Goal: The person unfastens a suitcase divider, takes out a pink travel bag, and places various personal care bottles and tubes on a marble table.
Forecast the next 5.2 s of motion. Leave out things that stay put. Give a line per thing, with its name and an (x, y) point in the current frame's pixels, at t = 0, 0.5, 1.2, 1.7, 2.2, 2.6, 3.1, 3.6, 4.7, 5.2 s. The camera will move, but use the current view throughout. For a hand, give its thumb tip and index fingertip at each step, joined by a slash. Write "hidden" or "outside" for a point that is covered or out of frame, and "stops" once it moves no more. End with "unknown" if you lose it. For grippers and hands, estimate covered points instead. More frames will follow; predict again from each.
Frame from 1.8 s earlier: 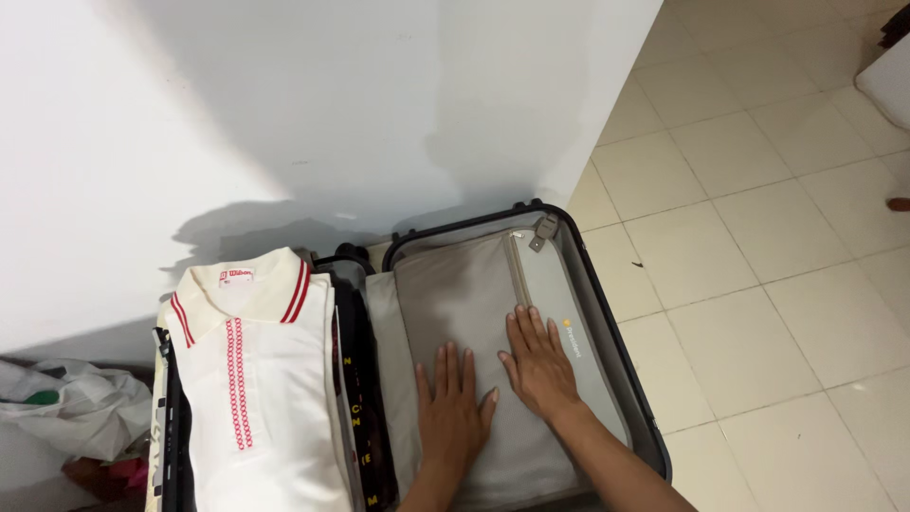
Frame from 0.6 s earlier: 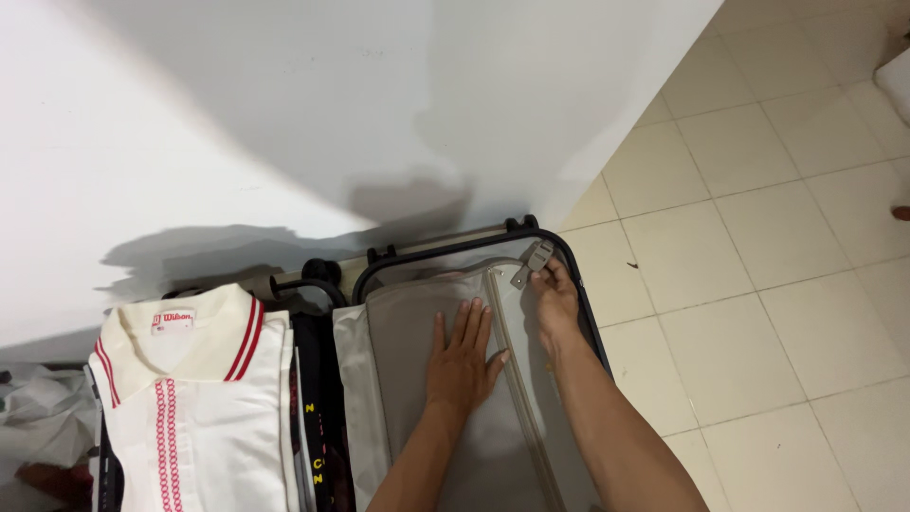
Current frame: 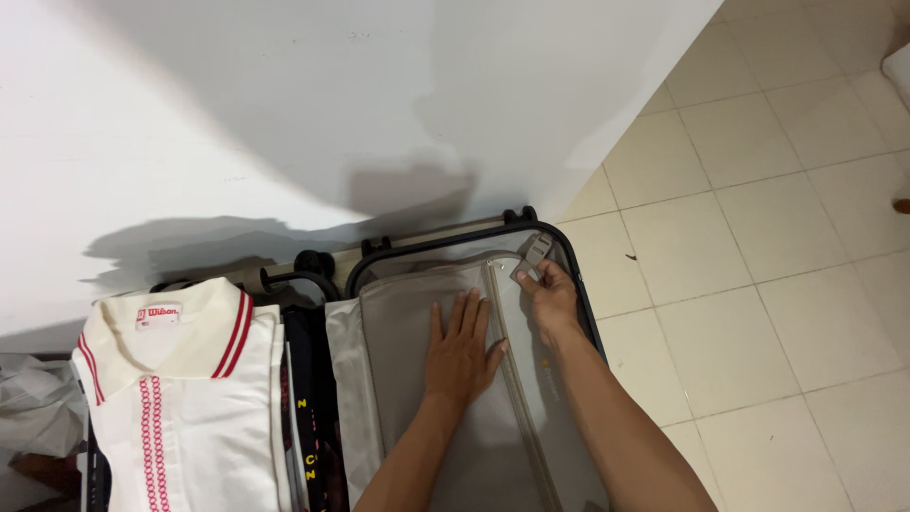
grey fabric suitcase divider: (458, 388) (459, 388) (448, 401) (448, 401) (446, 403) (445, 401) (447, 406) (453, 408) (455, 407) (449, 402)
left hand: (506, 343)/(485, 302) (500, 278)/(485, 250) (542, 384)/(537, 337) outside/(582, 503) outside outside outside outside outside outside
right hand: (519, 274)/(524, 268) (515, 281)/(530, 263) (540, 421)/(548, 353) outside/(585, 502) outside outside outside outside outside outside

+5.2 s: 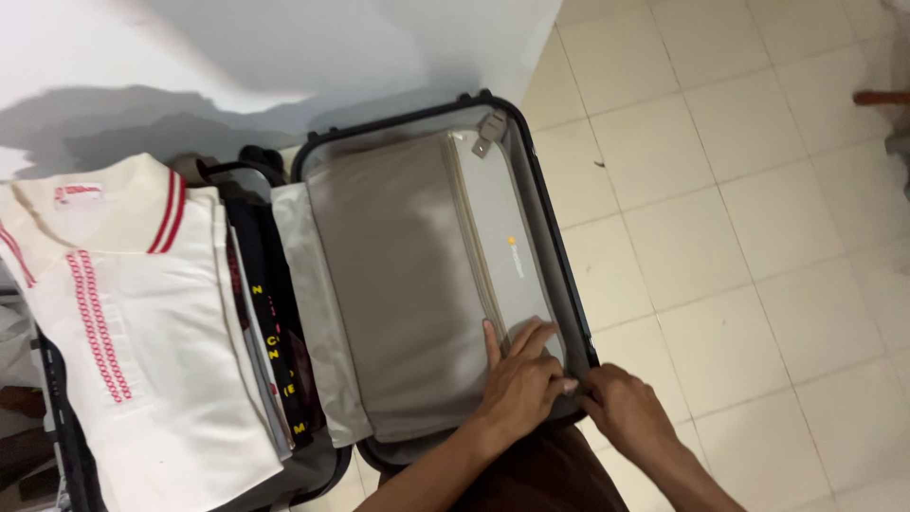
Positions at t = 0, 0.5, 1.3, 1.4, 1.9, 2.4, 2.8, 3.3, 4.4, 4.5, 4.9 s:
grey fabric suitcase divider: (419, 287) (411, 282) (408, 276) (405, 277) (413, 254) (406, 249) (407, 246) (405, 255) (320, 275) (287, 289) (255, 304)
pink see-through wash bag: hidden hidden hidden hidden hidden hidden hidden hidden (416, 245) (416, 245) (406, 265)
left hand: (568, 386)/(554, 392) (541, 377)/(552, 373) (503, 324)/(492, 316) (485, 285)/(483, 278) (477, 134)/(479, 110) (476, 122)/(485, 103) (480, 114)/(482, 110) (480, 108)/(476, 114) (296, 287)/(223, 230) (232, 295)/(154, 224) (165, 296)/(99, 215)
right hand: (582, 401)/(590, 395) (577, 404)/(584, 378) (496, 162)/(512, 146) (495, 149)/(506, 145) (494, 133)/(486, 135) (485, 133)/(489, 128) (487, 119)/(497, 116) (482, 121)/(488, 120) (376, 336)/(366, 311) (409, 297)/(418, 260) (431, 262)/(445, 262)

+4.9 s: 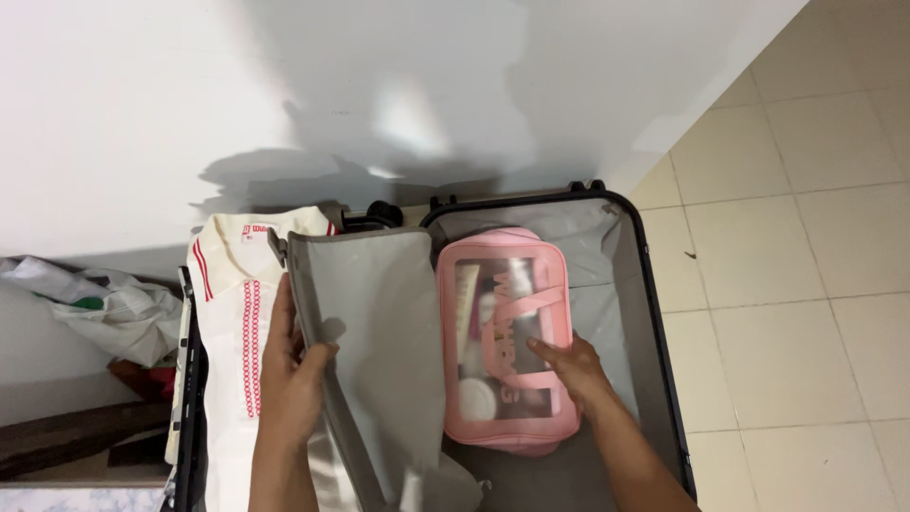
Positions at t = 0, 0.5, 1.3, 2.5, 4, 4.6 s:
grey fabric suitcase divider: (377, 363) (371, 371) (456, 369) (450, 340) (450, 340) hidden
pink see-through wash bag: (506, 341) (550, 354) (642, 328) (590, 344) outside outside
left hand: (327, 354)/(287, 279) (311, 334)/(312, 300) (437, 312)/(424, 303) (491, 321)/(534, 321) outside outside
right hand: (530, 343)/(539, 341) (586, 353)/(585, 349) (691, 348)/(688, 346) (646, 342)/(636, 337) outside outside

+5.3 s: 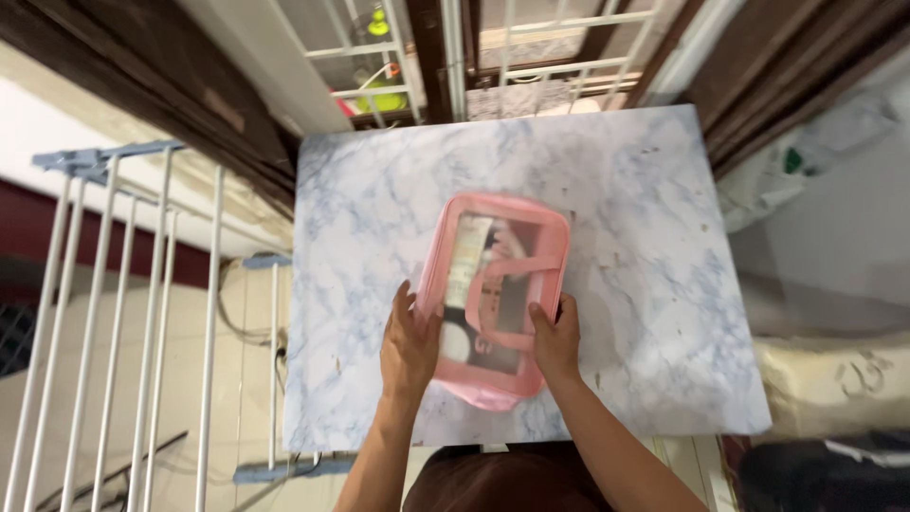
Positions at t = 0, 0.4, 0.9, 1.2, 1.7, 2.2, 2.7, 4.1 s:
pink see-through wash bag: (493, 296) (479, 271) (490, 276) (486, 287) (481, 290) (482, 294) (497, 275) (511, 305)
left hand: (435, 315)/(404, 286) (430, 332)/(403, 325) (482, 330)/(455, 294) (528, 339)/(526, 295) (558, 315)/(552, 275) (566, 288)/(553, 260) (533, 319)/(524, 320) (508, 335)/(501, 323)
right hand: (534, 305)/(544, 295) (523, 327)/(524, 309) (582, 252)/(572, 229) (584, 251)/(565, 224) (591, 267)/(583, 259) (499, 410)/(491, 395) (512, 400)/(516, 390) (531, 370)/(508, 348)

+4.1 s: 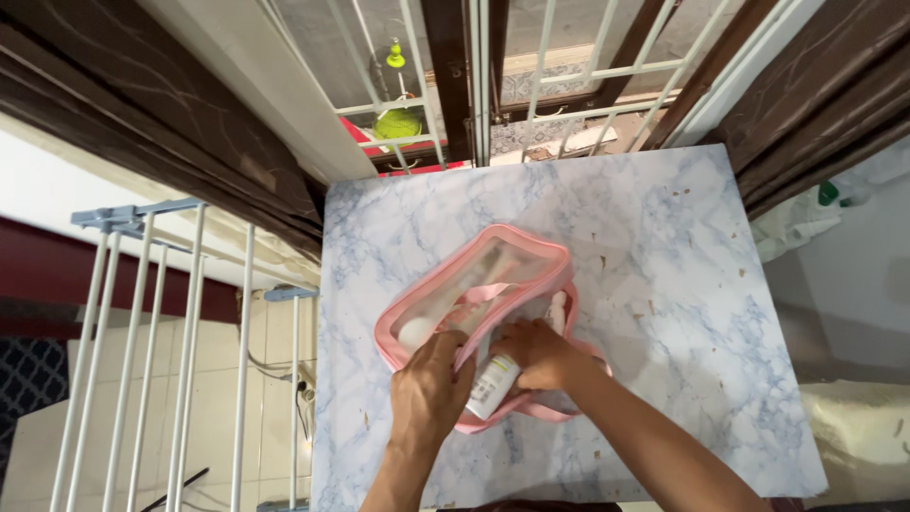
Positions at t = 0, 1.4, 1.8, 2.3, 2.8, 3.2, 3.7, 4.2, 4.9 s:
pink see-through wash bag: (475, 321) (483, 322) (476, 323) (470, 321) (443, 330) (447, 340) (444, 344) (442, 352) (458, 364)
white bottle with black cap: (492, 385) (698, 285) (695, 298) stops
cream tube with black cap: (467, 249) (467, 249) (467, 249) (525, 355) (628, 399) (644, 397) (675, 406) (703, 368) (737, 378)
small flat white bottle: (556, 313) (556, 313) (556, 313) hidden hidden hidden (522, 349) (564, 368) (612, 390)
left hand: (470, 354)/(463, 341) (460, 359)/(453, 343) (462, 364)/(457, 347) (461, 372)/(453, 352) (509, 420)/(478, 373) (531, 358)/(506, 324) (512, 345)/(490, 315) (516, 365)/(498, 339) (516, 377)/(503, 356)
right hand: (514, 383)/(493, 357) (679, 306)/(703, 267) (582, 349)/(584, 328) (518, 369)/(497, 345) (614, 378)/(620, 350) (642, 386)/(610, 361) (633, 420)/(632, 376) (655, 378)/(667, 368) (627, 389)/(629, 386)

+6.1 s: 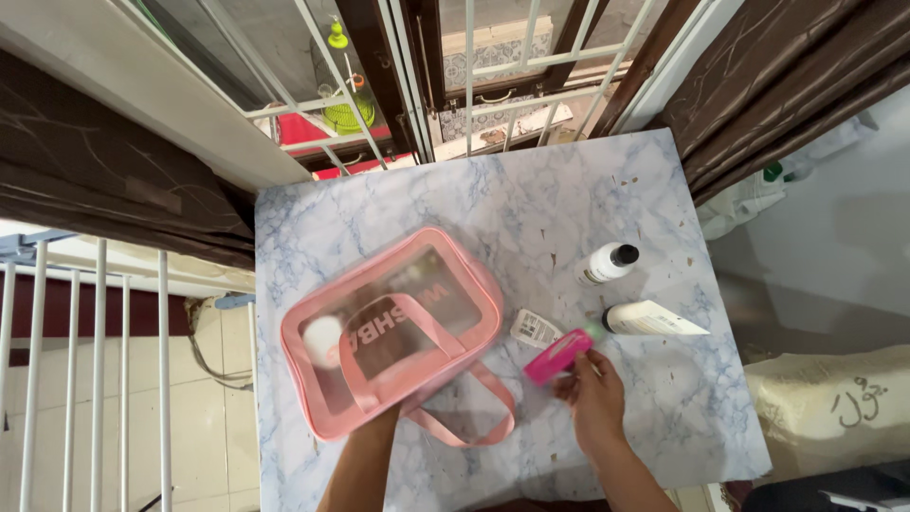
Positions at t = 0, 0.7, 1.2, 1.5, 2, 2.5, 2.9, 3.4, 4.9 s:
pink see-through wash bag: (391, 331) (393, 333) (365, 332) (348, 312) (331, 272) (383, 317) (411, 337) (384, 344) (376, 324)
magenta tube with green cap: (560, 354) (531, 279) stops
slim white bottle with gold cap: hidden hidden (514, 385) (533, 363) (526, 341) (544, 309) stops
round white jar with black lid: (323, 340) (323, 340) (323, 340) (323, 340) (392, 353) (460, 367) (519, 369) (608, 358) (579, 349)
left hand: (412, 324)/(397, 314) (446, 352)/(427, 322) (455, 407)/(447, 365) (357, 338)/(333, 313) (329, 261)/(303, 243) (453, 369)/(439, 336) (482, 410)/(476, 380) (447, 379)/(441, 348) (401, 324)/(390, 294)
right hand: (579, 356)/(572, 350) (548, 401)/(540, 389) (531, 386)/(522, 386) (556, 375)/(550, 378) (554, 373)/(545, 396) (516, 375)/(506, 373) (530, 377)/(531, 342) (596, 385)/(643, 338) (426, 361)/(422, 350)

